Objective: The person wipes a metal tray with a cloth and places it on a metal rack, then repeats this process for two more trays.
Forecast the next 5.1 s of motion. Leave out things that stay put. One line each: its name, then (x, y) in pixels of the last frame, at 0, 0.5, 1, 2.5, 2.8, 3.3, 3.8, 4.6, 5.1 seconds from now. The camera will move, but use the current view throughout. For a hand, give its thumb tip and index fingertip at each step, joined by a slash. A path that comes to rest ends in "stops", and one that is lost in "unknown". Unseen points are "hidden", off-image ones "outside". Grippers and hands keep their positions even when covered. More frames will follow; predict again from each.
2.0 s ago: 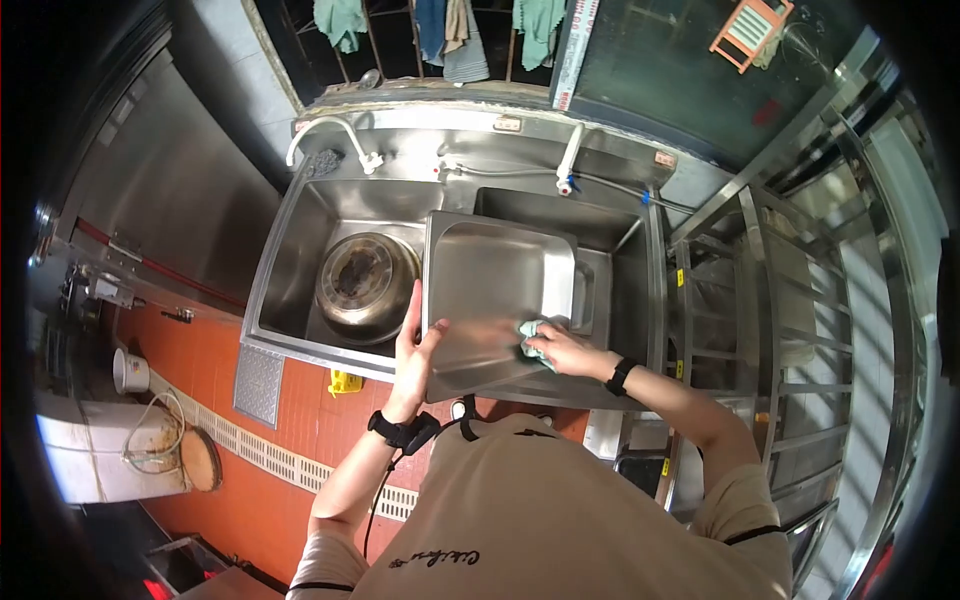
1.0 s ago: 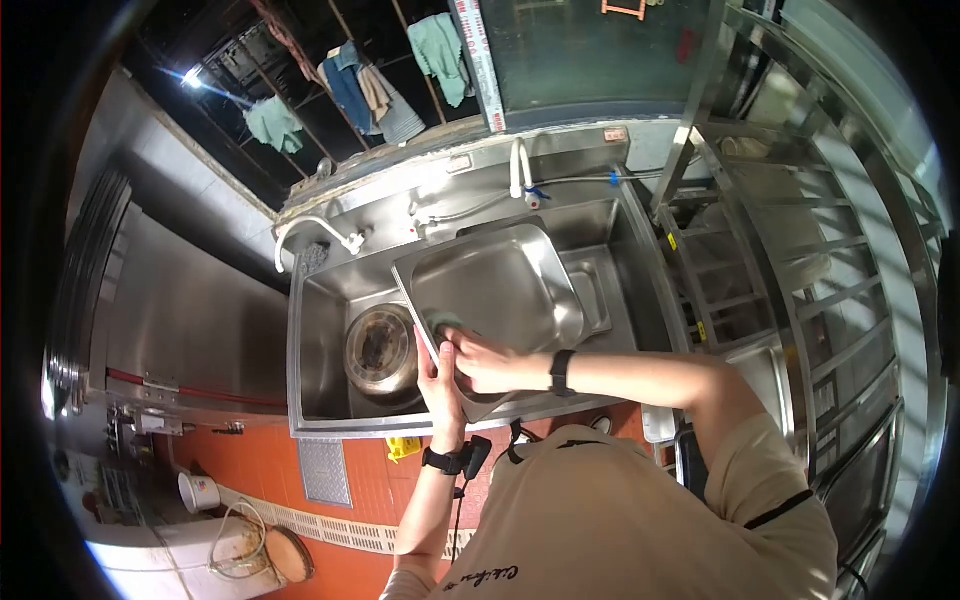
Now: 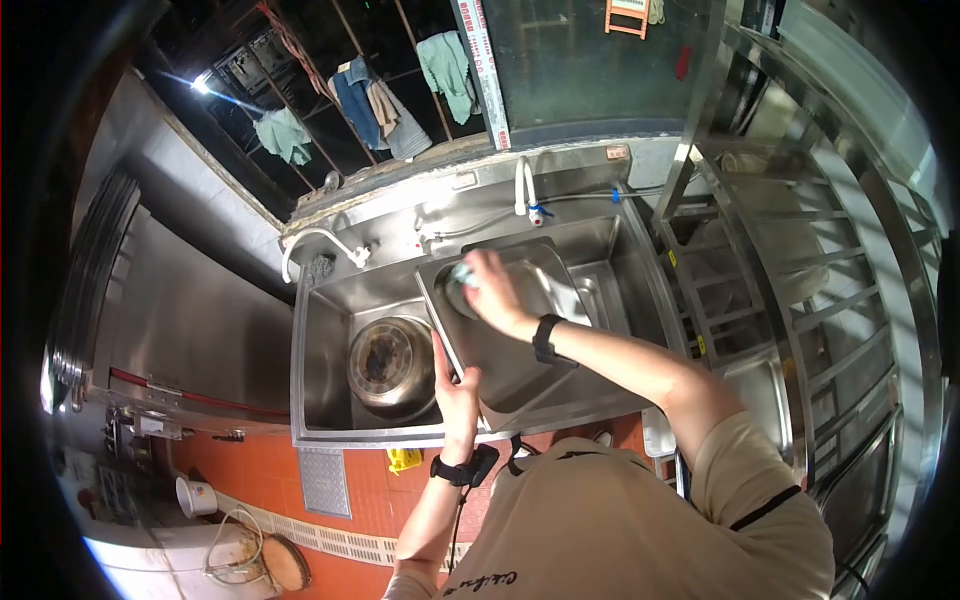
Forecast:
deep rectangular steel tray: (504, 327) (505, 316) (498, 330) (469, 262) (504, 320) (529, 313) (505, 321) (415, 296) (433, 293)
light green cloth: (463, 279) (439, 295) (484, 291) (463, 346) (487, 222) (499, 280) (553, 217) (542, 297) (440, 389)
left hand: (473, 372)/(432, 334) (473, 374)/(430, 334) (473, 387)/(428, 345) (464, 367)/(476, 350) (490, 388)/(513, 382) (474, 381)/(488, 369) (443, 376)/(449, 400) (370, 360)/(394, 338) (401, 360)/(431, 335)
right hand: (471, 285)/(468, 261) (440, 320)/(440, 292) (485, 326)/(474, 296) (485, 374)/(467, 347) (514, 239)/(478, 196) (514, 274)/(500, 242) (573, 225)/(564, 203) (540, 311)/(547, 283) (483, 407)/(458, 407)

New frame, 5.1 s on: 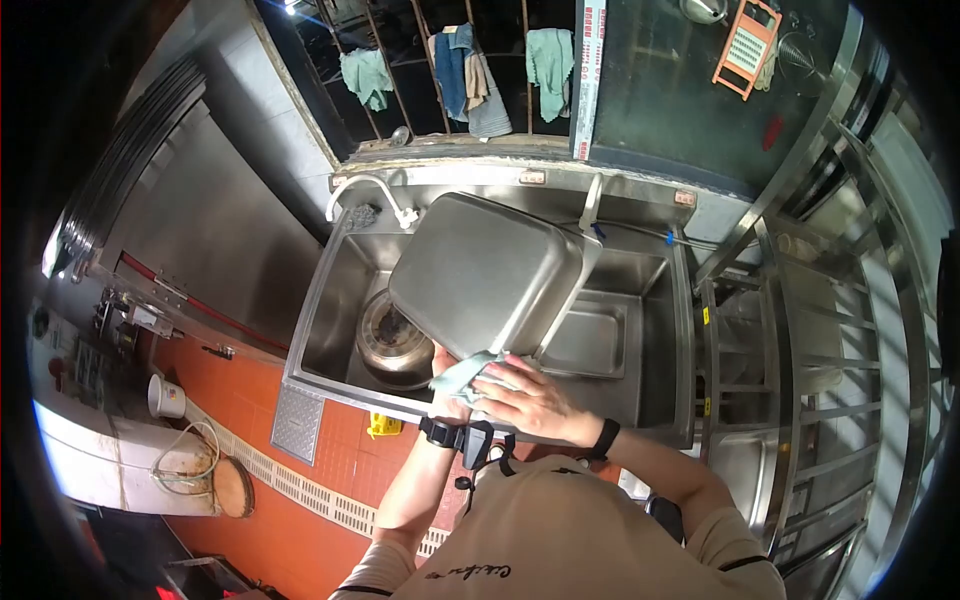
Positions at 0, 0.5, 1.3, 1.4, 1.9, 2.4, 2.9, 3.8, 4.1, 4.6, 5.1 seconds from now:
deep rectangular steel tray: (483, 279) (487, 272) (503, 292) (487, 282) (557, 365) (620, 424) (702, 482) (727, 496) (739, 483) stops
light green cloth: (466, 376) (478, 359) (596, 292) (591, 350) (638, 433) (612, 534) (657, 573) (695, 576) (661, 568) (597, 397) (611, 379)
left hand: (430, 335)/(468, 320) (415, 336)/(446, 320) (432, 335)/(453, 324) (420, 330)/(440, 324) (510, 420)/(512, 413) (569, 466)/(595, 465) (672, 430)/(687, 411) (736, 442)/(752, 428) (699, 416)/(697, 407) (593, 398)/(594, 389) (541, 346)/(540, 345)
right hand: (502, 407)/(479, 400) (513, 396)/(487, 372) (593, 309)/(607, 279) (597, 339)/(602, 328) (651, 397)/(634, 393) (638, 514)/(634, 504) (687, 565)/(687, 555) (708, 561)/(708, 571) (684, 556)/(683, 555) (616, 378)/(604, 380) (615, 358)/(622, 358)

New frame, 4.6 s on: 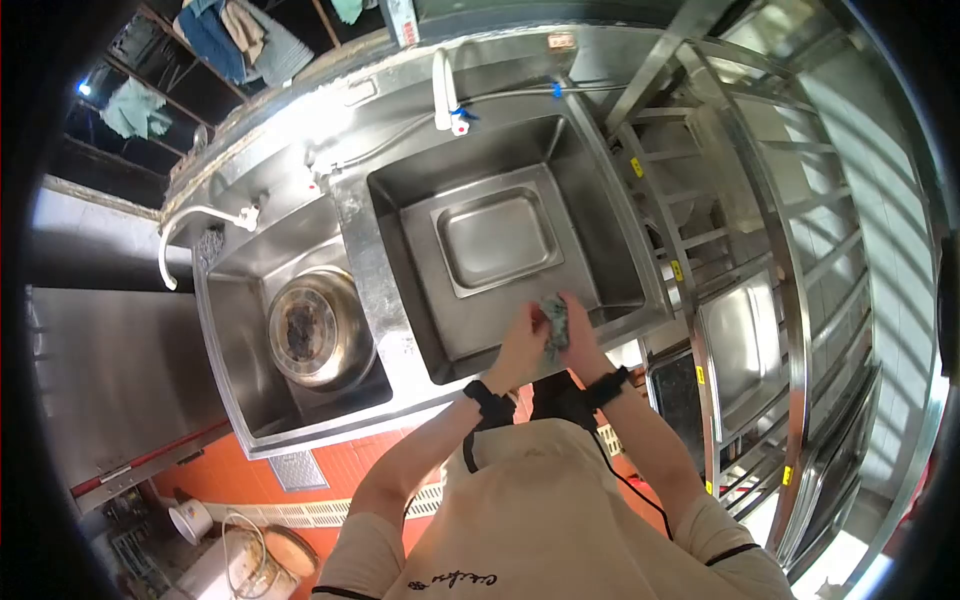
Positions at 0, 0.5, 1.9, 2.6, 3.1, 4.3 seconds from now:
deep rectangular steel tray: (497, 238) (497, 238) (497, 234) (496, 231) (497, 232) (434, 312)
light green cloth: (554, 324) (553, 272) (563, 260) (560, 252) (560, 251) (293, 312)
left hand: (549, 325)/(545, 314) (459, 273)/(457, 272) (459, 280)/(450, 284) (455, 277)/(446, 277) (463, 266)/(456, 259) (392, 408)/(351, 368)
right hand: (566, 294)/(552, 301) (547, 247)/(554, 243) (555, 244)/(563, 241) (554, 242)/(562, 237) (558, 243)/(564, 235) (292, 300)/(277, 291)

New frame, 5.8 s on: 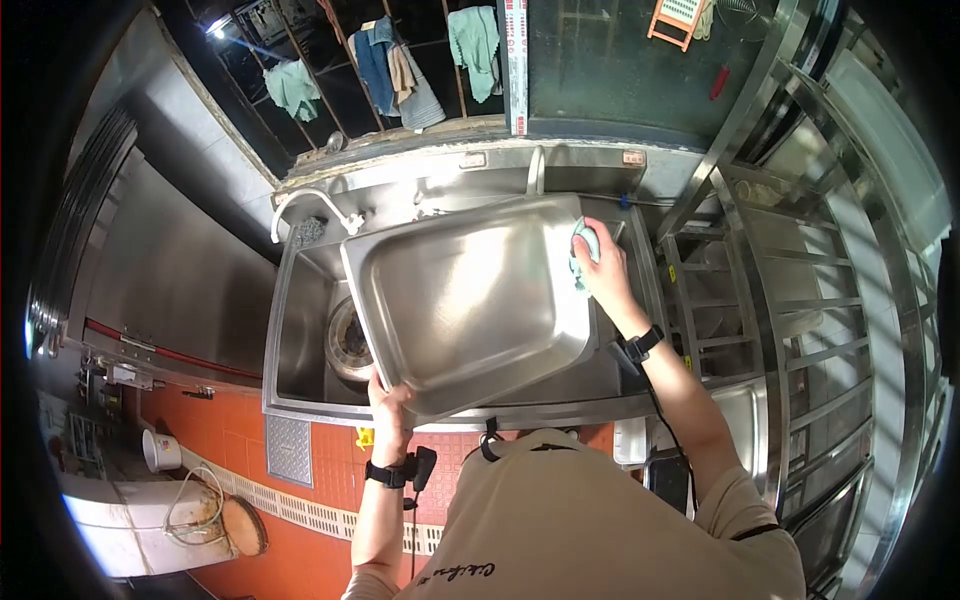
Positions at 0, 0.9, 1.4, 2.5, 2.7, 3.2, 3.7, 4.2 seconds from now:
deep rectangular steel tray: (468, 303) (448, 275) (437, 290) (498, 302) (503, 299) (505, 319) (484, 327) (501, 332)
light green cloth: (582, 250) (557, 289) (500, 344) (450, 376) (453, 381) (555, 332) (513, 313) (481, 290)
left hand: (406, 390)/(399, 360) (387, 339)/(408, 325) (398, 350)/(403, 338) (415, 359)/(434, 351) (427, 355)/(435, 338) (451, 362)/(429, 330) (445, 365)/(430, 339) (459, 369)/(448, 343)
right hand: (576, 242)/(586, 225) (558, 297)/(558, 277) (499, 346)/(498, 326) (448, 373)/(443, 336) (452, 375)/(450, 351) (529, 351)/(538, 333) (531, 313)/(521, 292) (501, 297)/(501, 276)

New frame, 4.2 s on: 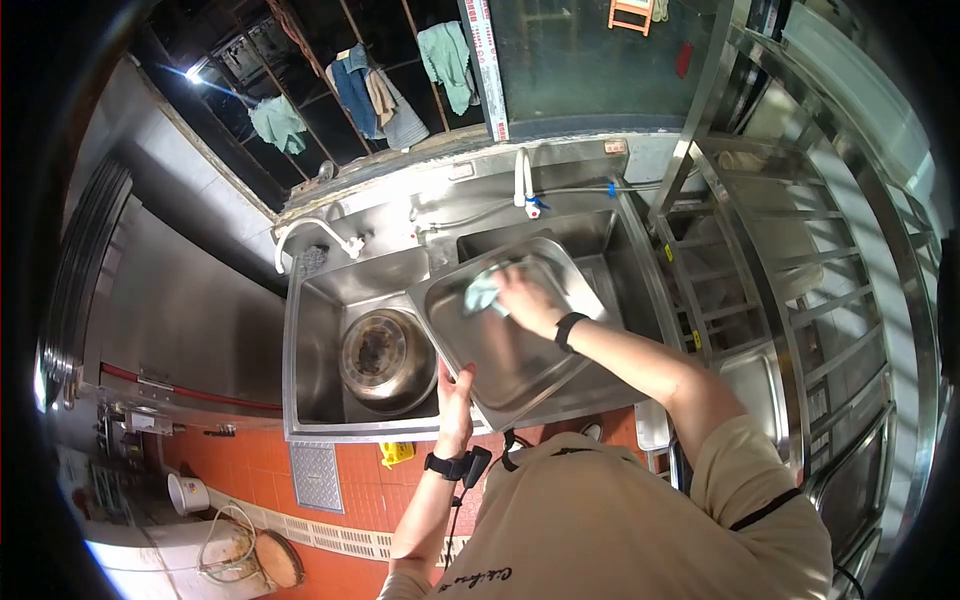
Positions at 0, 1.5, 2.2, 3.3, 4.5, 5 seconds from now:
deep rectangular steel tray: (507, 327) (524, 304) (511, 314) (519, 322) (469, 256) (497, 324)
light green cloth: (483, 291) (458, 331) (500, 319) (495, 388) (469, 360) (503, 218)
left hand: (471, 367)/(457, 344) (462, 350)/(452, 329) (474, 356)/(446, 324) (476, 358)/(447, 331) (474, 359)/(491, 346) (482, 382)/(510, 378)
right hand: (503, 296)/(501, 276) (456, 339)/(455, 316) (513, 364)/(483, 353) (488, 401)/(474, 371) (495, 379)/(466, 372) (500, 241)/(479, 187)

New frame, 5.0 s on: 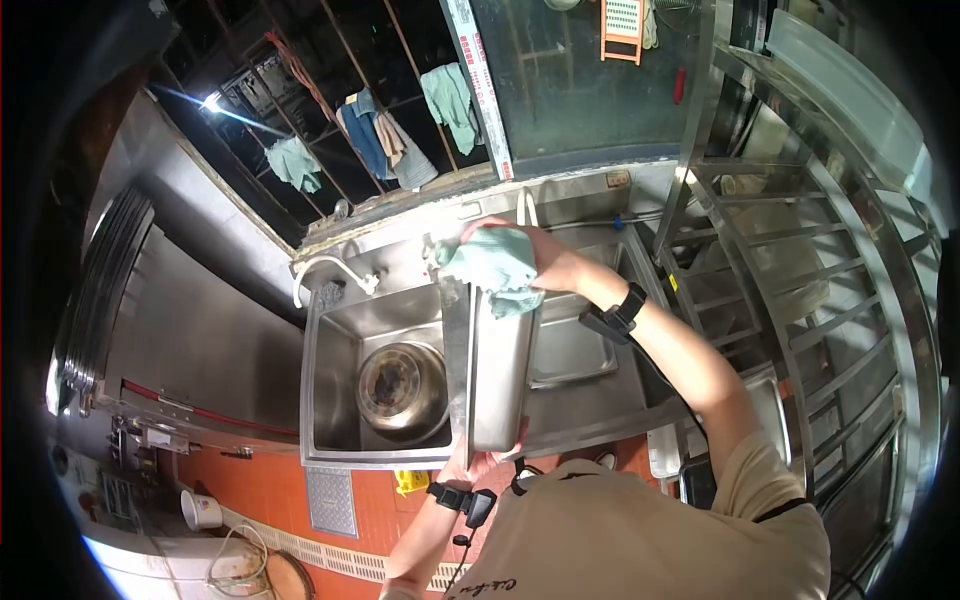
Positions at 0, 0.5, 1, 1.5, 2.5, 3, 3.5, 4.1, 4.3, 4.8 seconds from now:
deep rectangular steel tray: (498, 360) (508, 344) (487, 355) (479, 353) (443, 341) (449, 338) (429, 331) (447, 330) (455, 340) (476, 357)
light green cloth: (490, 265) (464, 335) (516, 268) (530, 263) (510, 304) (470, 396) (458, 363) (431, 303) (487, 242) (585, 378)
left hand: (484, 414)/(511, 411) (457, 411)/(461, 407) (444, 404)/(446, 422) (414, 398)/(433, 399) (399, 394)/(423, 375) (416, 394)/(452, 378) (393, 397)/(411, 379) (404, 388)/(426, 376) (403, 391)/(427, 383) (457, 429)/(452, 425)
right hand: (488, 287)/(467, 238) (473, 347)/(453, 296) (524, 274)/(525, 244) (539, 261)/(539, 240) (525, 324)/(517, 294) (503, 402)/(470, 398) (478, 406)/(455, 368) (452, 344)/(430, 307) (490, 277)/(494, 248) (584, 336)/(575, 360)

